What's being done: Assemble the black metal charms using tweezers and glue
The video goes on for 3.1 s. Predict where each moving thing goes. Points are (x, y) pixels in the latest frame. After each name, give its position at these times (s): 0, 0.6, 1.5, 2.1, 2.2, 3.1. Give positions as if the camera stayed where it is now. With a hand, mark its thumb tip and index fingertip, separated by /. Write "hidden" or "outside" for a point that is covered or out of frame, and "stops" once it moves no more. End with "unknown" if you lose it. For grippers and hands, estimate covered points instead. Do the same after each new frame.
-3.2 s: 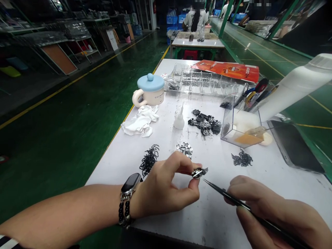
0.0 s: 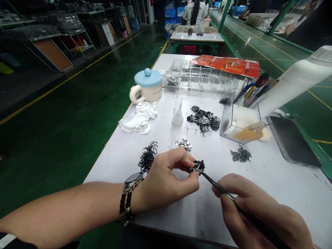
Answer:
black and silver metal charm: (197, 167) (196, 164) (199, 173) (199, 176) (200, 176) (201, 174)
black tweezers: (244, 210) (269, 199) (260, 172) (254, 170) stops
left hand: (196, 175)/(190, 173) (199, 167)/(186, 159) (201, 173)/(189, 164) (202, 178)/(190, 166) (202, 178)/(191, 166) (203, 175)/(191, 166)
right hand: (224, 198)/(229, 215) (242, 192)/(261, 191) (233, 170)/(243, 173) (228, 171)/(239, 174) (228, 171)/(239, 174) (230, 167)/(240, 171)

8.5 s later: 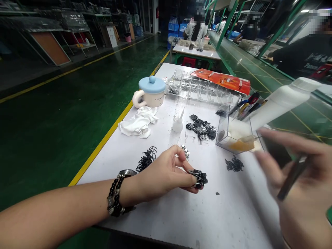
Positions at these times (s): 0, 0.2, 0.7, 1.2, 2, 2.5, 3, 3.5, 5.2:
black and silver metal charm: (199, 179) (202, 182) (203, 184) (203, 184) (201, 184) (201, 185) (209, 174) (208, 177) hidden
black tweezers: (294, 176) (239, 195) (237, 199) (235, 200) (233, 196) (231, 197) (243, 191) (245, 181) (213, 166)
left hand: (200, 180)/(184, 161) (203, 184)/(188, 163) (206, 187)/(191, 167) (205, 184)/(191, 168) (202, 184)/(182, 168) (202, 185)/(183, 172) (204, 176)/(191, 169) (208, 179)/(191, 169) outside/(223, 220)
right hand: (240, 165)/(258, 146) (209, 189)/(215, 170) (210, 190)/(214, 178) (210, 190)/(214, 179) (209, 189)/(217, 184) (207, 190)/(217, 185) (214, 178)/(226, 175) (221, 176)/(223, 167) (155, 155)/(154, 157)

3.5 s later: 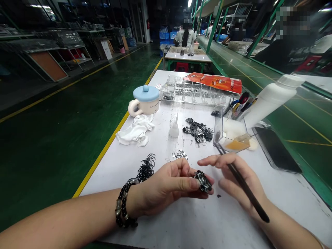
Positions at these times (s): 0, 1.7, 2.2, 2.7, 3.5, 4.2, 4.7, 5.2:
black and silver metal charm: (203, 181) hidden hidden hidden (207, 232) (208, 207) (208, 212) (209, 222)
black tweezers: (241, 182) (210, 166) stops
curved black metal piece: hidden hidden hidden hidden (187, 168) (217, 200) hidden hidden
left hand: (202, 184)/(187, 175) outside/(222, 224) (202, 241)/(206, 246) outside outside/(217, 245) (209, 224)/(212, 197) (209, 229)/(216, 202) (211, 238)/(217, 212)
right hand: (217, 179)/(219, 170) (154, 163)/(152, 165) (163, 169)/(160, 175) (146, 195)/(135, 204) (193, 173)/(194, 174) (224, 207)/(226, 205) (216, 210)/(216, 207) (215, 223)/(213, 214)

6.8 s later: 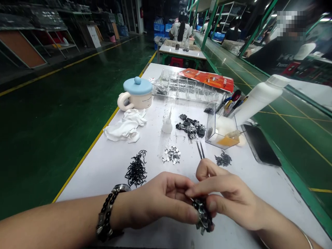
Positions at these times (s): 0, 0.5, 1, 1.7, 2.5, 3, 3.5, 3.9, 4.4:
black and silver metal charm: (203, 215) (198, 197) (196, 198) (195, 199) (194, 196) (192, 185) (193, 183) (192, 182) (191, 177)
tiny black metal piece: hidden hidden hidden hidden (230, 166) (242, 183) (199, 192) (198, 189) hidden
left hand: (202, 227)/(210, 206) (196, 201)/(204, 185) (194, 203)/(204, 188) (194, 204)/(204, 187) (193, 201)/(203, 185) (193, 187)/(200, 176) (194, 185)/(197, 174) (194, 185)/(196, 175) (191, 176)/(197, 172)
right hand: (210, 203)/(190, 190) (232, 165)/(234, 165) (229, 162)/(231, 164) (232, 166)/(231, 163) (232, 167)/(231, 166) (248, 183)/(246, 182) (208, 188)/(203, 189) (205, 187)/(203, 189) (205, 181)/(201, 184)

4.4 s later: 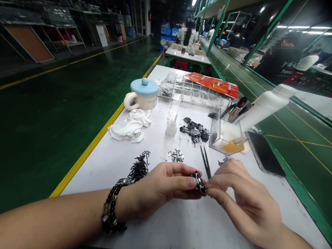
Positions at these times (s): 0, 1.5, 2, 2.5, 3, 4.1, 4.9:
black and silver metal charm: (199, 183) (198, 181) (193, 175) (196, 177) (195, 185) (193, 186) (188, 180)
left hand: (200, 181)/(205, 177) (199, 180)/(203, 176) (194, 174)/(202, 169) (194, 174)/(200, 166) (192, 193)/(209, 177) (185, 183)/(195, 181) (180, 179)/(189, 178)
right hand: (213, 187)/(209, 190) (213, 188)/(204, 187) (208, 190)/(202, 178) (202, 186)/(197, 166) (202, 189)/(194, 180) (198, 185)/(195, 176) (210, 162)/(201, 163)

